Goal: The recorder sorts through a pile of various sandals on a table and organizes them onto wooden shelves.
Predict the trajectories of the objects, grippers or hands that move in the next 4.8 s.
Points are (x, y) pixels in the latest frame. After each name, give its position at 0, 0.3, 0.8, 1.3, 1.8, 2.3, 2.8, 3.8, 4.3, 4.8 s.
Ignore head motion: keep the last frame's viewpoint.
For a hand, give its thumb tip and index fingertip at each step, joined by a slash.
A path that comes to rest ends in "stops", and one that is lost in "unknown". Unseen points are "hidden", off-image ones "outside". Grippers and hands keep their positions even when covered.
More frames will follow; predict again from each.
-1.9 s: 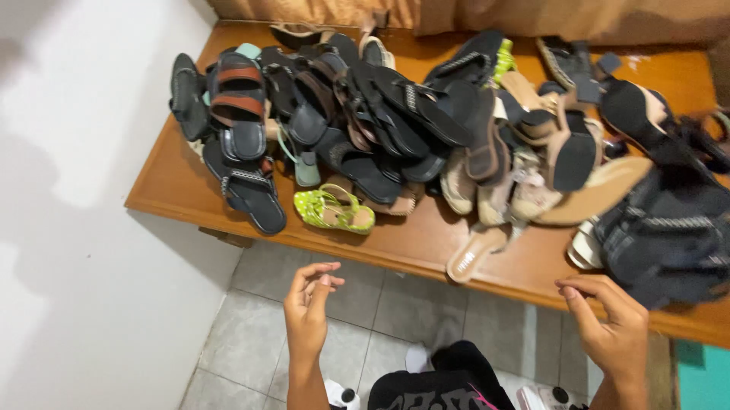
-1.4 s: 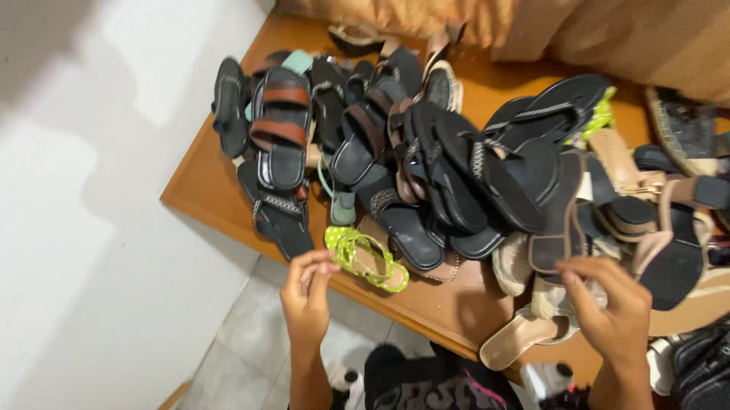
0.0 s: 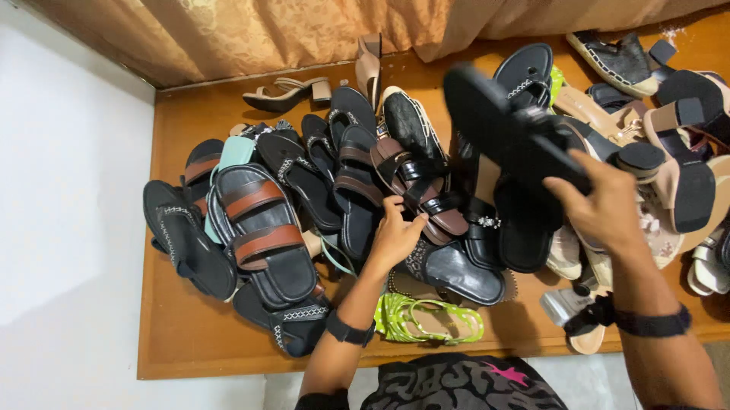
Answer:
bunch of black flip-flops with stitched straps: (513, 131) (650, 72) outside (634, 41) (522, 132) (545, 115) (588, 125) stops
brown sandals with glossy black straps: (417, 188) (406, 174) (438, 107) (367, 119) (483, 145) stops
black slides with two reddish-brown straps: (262, 233) (262, 233) (262, 233) (262, 233) (262, 233) (340, 202) (336, 204) (284, 201) (286, 182) (352, 166)
left hand: (425, 217)/(399, 199) (427, 204)/(386, 179) (408, 174)/(366, 140) (344, 177)/(295, 155) (395, 189)/(371, 173) (362, 229)/(308, 216) (365, 248)/(314, 248) (293, 245)/(276, 246) (298, 227)/(277, 231) (371, 233)/(355, 228)
right hand: (549, 183)/(570, 152) (664, 149)/(705, 130) outside/(729, 156) (640, 104)/(657, 79) (539, 182)/(542, 152) (540, 172)/(545, 143) (569, 169)/(574, 144) (621, 183)/(627, 166) (628, 195)/(637, 179) (602, 188)/(607, 175)

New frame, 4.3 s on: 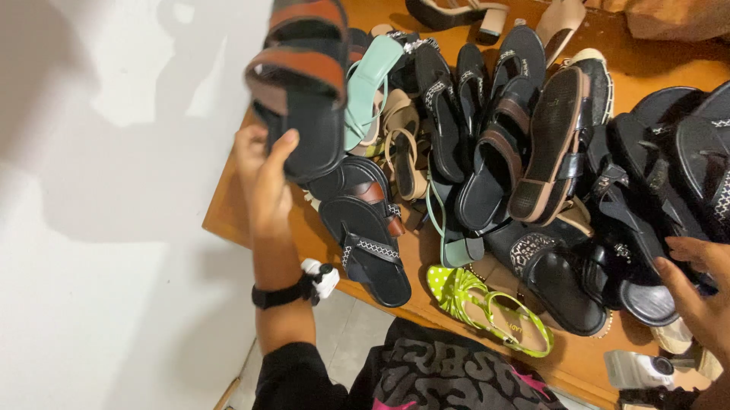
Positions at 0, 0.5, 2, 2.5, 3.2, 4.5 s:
black slides with two reddish-brown straps: (301, 82) (379, 99) (533, 177) stops
left hand: (291, 136)/(267, 131) (368, 178)/(354, 166) (482, 242)/(477, 229) (504, 248)/(500, 237) (502, 237)/(499, 226) (729, 284)/(679, 230)
right hand: (658, 259)/(678, 248) (635, 240)/(649, 229) outside outside (636, 239)/(626, 239) outside

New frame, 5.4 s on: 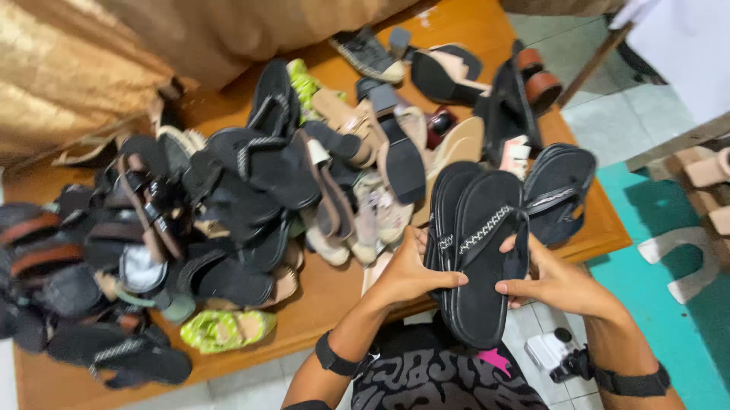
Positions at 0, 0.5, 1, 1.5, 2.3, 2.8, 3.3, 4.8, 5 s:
black flip-flops with white cross-stitched straps: (486, 256) (277, 219) (240, 130) (283, 135) stops
black flip-flops with white cross-stitched straps: (451, 233) (134, 239) (135, 238) (77, 202) (96, 191) stops
black flip-flops with lettered straps: (559, 191) (559, 191) (559, 191) (559, 191) (515, 201) (518, 206) (517, 206) (442, 163) (316, 140)
left hand: (464, 281)/(426, 240) (305, 276)/(261, 242) (174, 267)/(157, 266) (104, 250)/(86, 253) (402, 205)/(407, 197) (486, 250)/(473, 229) (488, 246)/(476, 220) (417, 230)/(414, 206) (317, 200)/(316, 175)
right hand: (500, 291)/(503, 255) (342, 249)/(342, 209) (272, 151)/(274, 110) (327, 169)/(324, 157) (469, 218)/(528, 183) (510, 224)/(563, 189) (509, 230)/(553, 196) (500, 247)/(494, 245) (457, 228)/(451, 226)

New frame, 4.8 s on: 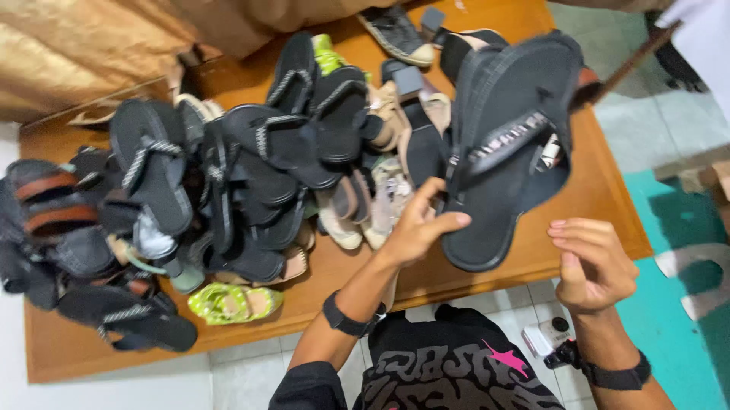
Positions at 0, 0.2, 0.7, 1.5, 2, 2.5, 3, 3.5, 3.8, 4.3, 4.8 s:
black flip-flops with lettered straps: (508, 148) (360, 114) (237, 113) (243, 122) stops
pair of cream rhinestone sandals: (514, 163) (514, 163) (514, 163) (497, 166) (511, 209) (493, 208) (416, 219) (404, 229) (416, 226) (432, 232) (448, 234)
left hand: (466, 222)/(462, 195) (360, 183)/(358, 157) (233, 148)/(247, 149) (315, 187)/(311, 175) (415, 219)/(419, 210) (463, 211)/(459, 183) (384, 217)/(400, 168) (318, 222)/(335, 173) (287, 222)/(304, 161) (394, 235)/(340, 166) (333, 194)/(374, 168)
right hand: (566, 245)/(560, 241) (513, 222)/(506, 219) (442, 206)/(438, 201) (485, 179)/(494, 182) (521, 232)/(517, 224) (524, 263)/(531, 239) (464, 289)/(479, 240) (498, 286)/(507, 232) (542, 280)/(564, 231) (502, 288)/(523, 238) (497, 289)/(520, 244)

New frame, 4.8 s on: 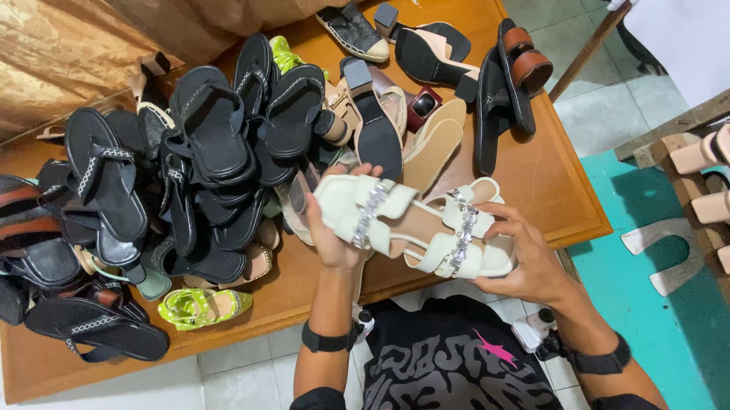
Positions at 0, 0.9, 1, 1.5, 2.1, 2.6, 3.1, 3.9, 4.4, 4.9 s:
pair of cream rhinestone sandals: (411, 225) (429, 228) (431, 217) (406, 163) (382, 219) (404, 214) (409, 210) (510, 225) (637, 333) outside
left hand: (304, 194)/(344, 168) (373, 225)/(369, 208) (374, 235)/(368, 218) (424, 234)/(409, 199) (315, 198)/(355, 160) (325, 187)/(381, 163) (340, 185)/(394, 159) (479, 171)/(529, 174) (641, 264)/(679, 282) outside
right hand: (471, 279)/(488, 232) (489, 261)/(487, 216) (490, 245)/(491, 201) (427, 217)/(435, 175) (440, 251)/(434, 215) (461, 231)/(463, 223) (461, 228)/(470, 217) (547, 271)/(566, 241) (648, 394)/(697, 372) outside

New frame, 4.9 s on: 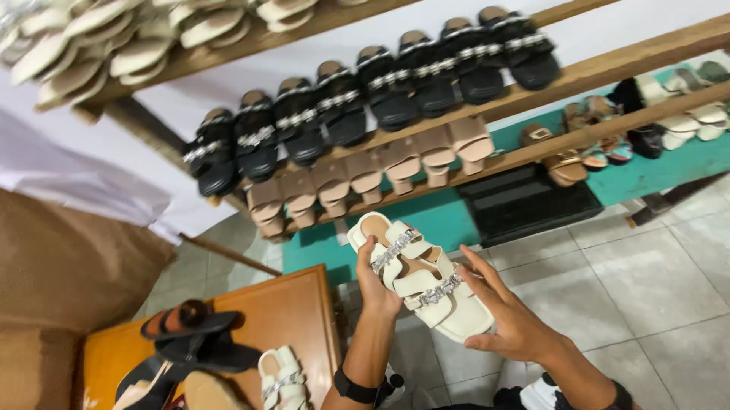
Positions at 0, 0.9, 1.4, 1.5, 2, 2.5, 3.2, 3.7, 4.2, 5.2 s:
pair of cream rhinestone sandals: (419, 279) outside outside outside outside outside outside outside hidden hidden
left hand: (370, 238)/(399, 226) (686, 52)/(693, 37) outside outside outside outside outside outside outside outside
right hand: (468, 337)/(461, 261) outside outside outside outside outside outside outside (491, 185)/(479, 183) (271, 358)/(254, 351)

